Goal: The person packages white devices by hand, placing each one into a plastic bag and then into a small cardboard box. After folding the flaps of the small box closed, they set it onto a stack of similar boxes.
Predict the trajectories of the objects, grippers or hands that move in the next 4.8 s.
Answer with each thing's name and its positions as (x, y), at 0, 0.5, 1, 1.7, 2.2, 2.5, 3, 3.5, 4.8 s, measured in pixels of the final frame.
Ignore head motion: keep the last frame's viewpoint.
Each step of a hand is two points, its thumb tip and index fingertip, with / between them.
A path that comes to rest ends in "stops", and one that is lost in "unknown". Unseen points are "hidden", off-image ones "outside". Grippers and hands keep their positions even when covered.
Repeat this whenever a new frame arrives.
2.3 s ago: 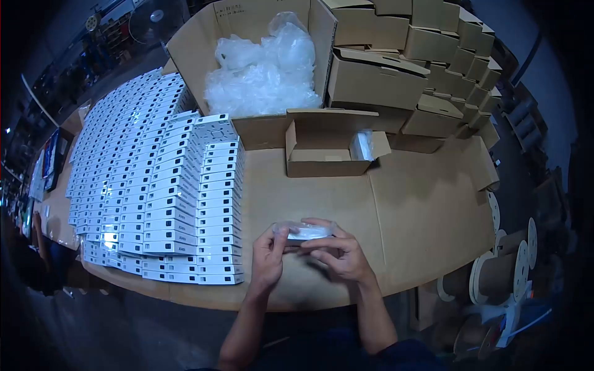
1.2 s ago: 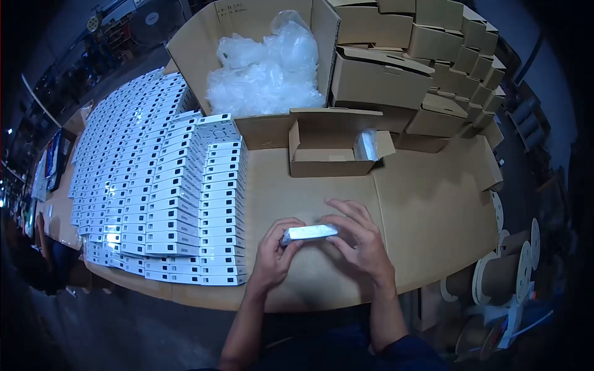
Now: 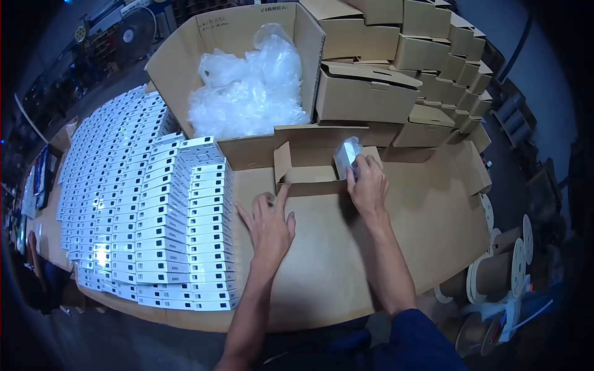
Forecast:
white square device: (198, 145) (198, 145) (198, 145) (199, 154) (234, 141) (277, 74) (278, 59) (308, 93) (346, 250)
clear plastic bag: hidden hidden hidden hidden hidden hidden (233, 65) (240, 90) (306, 270)
left hand: (291, 219)/(285, 186) (288, 219)/(275, 180) (201, 185)/(191, 150) (191, 159)/(194, 145) (216, 171)/(210, 155) (227, 117)/(223, 95) (223, 59)/(215, 64) (197, 62)/(202, 82) (279, 268)/(271, 276)
right hand: (350, 170)/(356, 165) (348, 183)/(352, 168) (267, 189)/(258, 151) (241, 173)/(234, 133) (243, 143)/(230, 139) (275, 89)/(261, 88) (254, 74)/(262, 61) (298, 101)/(289, 117) (334, 271)/(337, 270)

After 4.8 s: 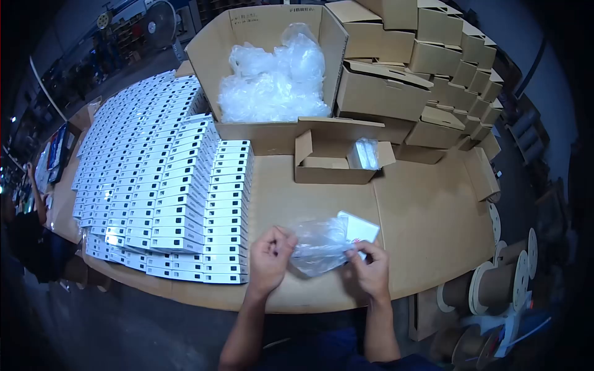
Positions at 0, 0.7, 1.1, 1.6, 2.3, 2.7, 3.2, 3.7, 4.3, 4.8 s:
white square device: (356, 233) (360, 237) (372, 225) (364, 229) (328, 235) (334, 223) (311, 224) (313, 226) (316, 237) (316, 252)
clear plastic bag: (318, 246) (329, 242) (331, 227) (321, 236) (323, 249) (323, 250) (314, 241) (313, 240) (314, 235) (316, 248)
left hand: (294, 240)/(285, 247) (325, 232)/(323, 227) (285, 215)/(278, 202) (323, 249)/(312, 232) (326, 261)/(320, 239) (309, 249)/(314, 237) (291, 234)/(300, 223) (281, 232)/(294, 218) (277, 232)/(294, 214) (306, 240)/(314, 233)
right hand: (344, 251)/(347, 251) (346, 252)/(346, 246) (356, 239)/(352, 237) (352, 246)/(350, 242) (330, 264)/(330, 244) (342, 235)/(334, 224) (340, 236)/(353, 207) (339, 231)/(337, 226) (331, 233)/(334, 221) (332, 236)/(323, 235)

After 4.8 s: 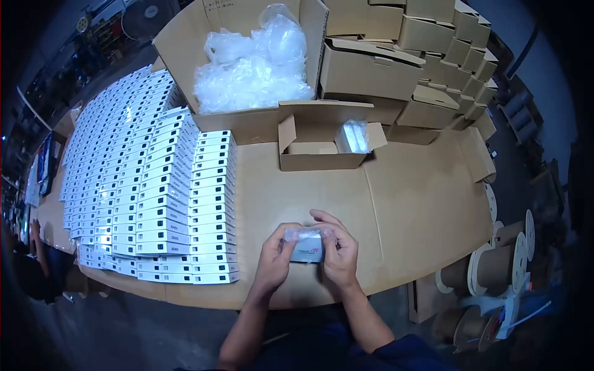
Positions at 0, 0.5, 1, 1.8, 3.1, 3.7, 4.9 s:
white square device: (305, 247) (313, 241) (307, 241) (312, 231) (344, 134) (338, 139) (338, 139)
clear plastic bag: (305, 243) (313, 238) (305, 239) (312, 231) (344, 132) (338, 138) (338, 138)
white square device: (215, 278) (215, 278) (215, 278) (215, 278) (215, 278) (215, 278) (222, 304)
left hand: (295, 234)/(302, 225) (290, 228)/(301, 228) (282, 226)/(294, 231) (310, 239)/(312, 227) (290, 185)/(287, 151) (297, 210)/(294, 192) (224, 322)/(224, 309)
right hand: (322, 228)/(312, 228) (341, 225)/(325, 220) (315, 250)/(315, 231) (336, 240)/(335, 230) (346, 143)/(353, 141) (337, 178)/(340, 157) (262, 294)/(246, 257)

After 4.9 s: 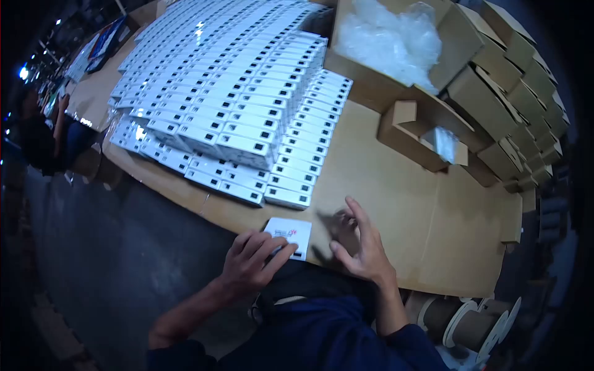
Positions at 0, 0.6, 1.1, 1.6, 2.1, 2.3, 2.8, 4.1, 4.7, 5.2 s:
white square device: (288, 238) (420, 158) (433, 18) (442, 1) (462, 67) (443, 154) (417, 207) (412, 209) (429, 179) (407, 194)
clear plastic bag: hidden hidden (386, 16) outside (444, 76) (421, 162) (405, 222) (386, 205) (387, 218) (395, 211)
left hand: (281, 259)/(292, 244) (397, 172)/(402, 157) (371, 3)/outside outside (439, 54)/(428, 53) (414, 141)/(401, 118) (403, 221)/(411, 215) (392, 227)/(382, 190) (383, 228)/(379, 196) (384, 227)/(379, 197)
right hand: (335, 242)/(345, 198) (422, 171)/(411, 163) (423, 21)/(423, 11) outside/(431, 0) (463, 76)/(452, 78) (431, 171)/(434, 167) (404, 225)/(410, 217) (400, 227)/(401, 218) (441, 196)/(462, 185) (422, 185)/(428, 178)

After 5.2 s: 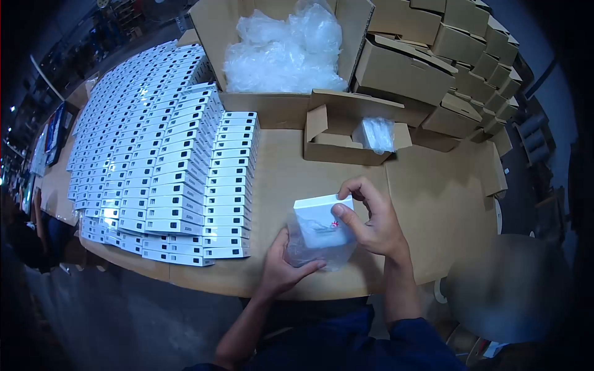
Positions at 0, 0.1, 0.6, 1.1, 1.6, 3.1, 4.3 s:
white square device: (325, 221) (322, 222) (307, 217) (311, 230) (316, 231) (324, 227) (361, 129)
clear plastic bag: (320, 240) (320, 245) (308, 236) (309, 227) (311, 228) (322, 227) (361, 127)
left hand: (320, 256)/(308, 227) (300, 243)/(303, 225) (273, 226)/(290, 219) (272, 228)/(287, 221) (301, 234)/(304, 220) (314, 234)/(317, 222) (313, 174)/(315, 140)
right hand: (336, 207)/(342, 197) (334, 207)/(339, 198) (336, 228)/(336, 219) (342, 227)/(344, 207) (325, 242)/(324, 224) (339, 236)/(341, 217) (365, 142)/(370, 140)

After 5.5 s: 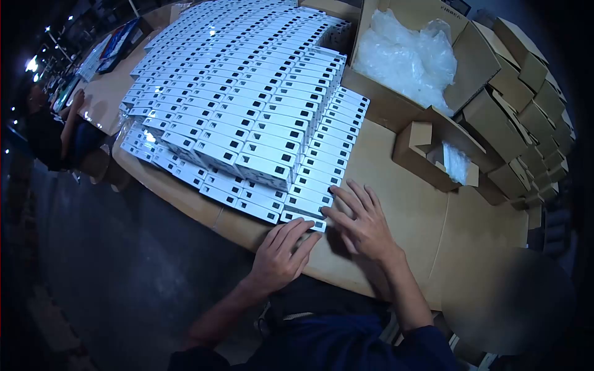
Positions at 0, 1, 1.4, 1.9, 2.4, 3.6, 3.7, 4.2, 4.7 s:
white square device: (303, 222) (446, 133) (470, 72) (482, 65) (452, 130) (412, 239) (413, 237) (411, 240) (425, 236)
clear plastic bag: hidden hidden (441, 48) (443, 35) (430, 152) (401, 252) (400, 249) (394, 232) (400, 225)
left hand: (304, 249)/(316, 234) (437, 167)/(449, 157) (430, 65)/(439, 64) (433, 19)/(432, 16) (419, 128)/(417, 129) (403, 239)/(408, 229) (402, 238)/(403, 228) (396, 217)/(389, 200) (397, 244)/(394, 223)
right hand: (343, 228)/(325, 210) (450, 147)/(442, 140) (472, 76)/(468, 59) (475, 70)/(482, 52) (454, 138)/(446, 135) (402, 251)/(404, 245) (402, 249)/(404, 245) (396, 249)/(398, 246) (409, 242)/(410, 243)

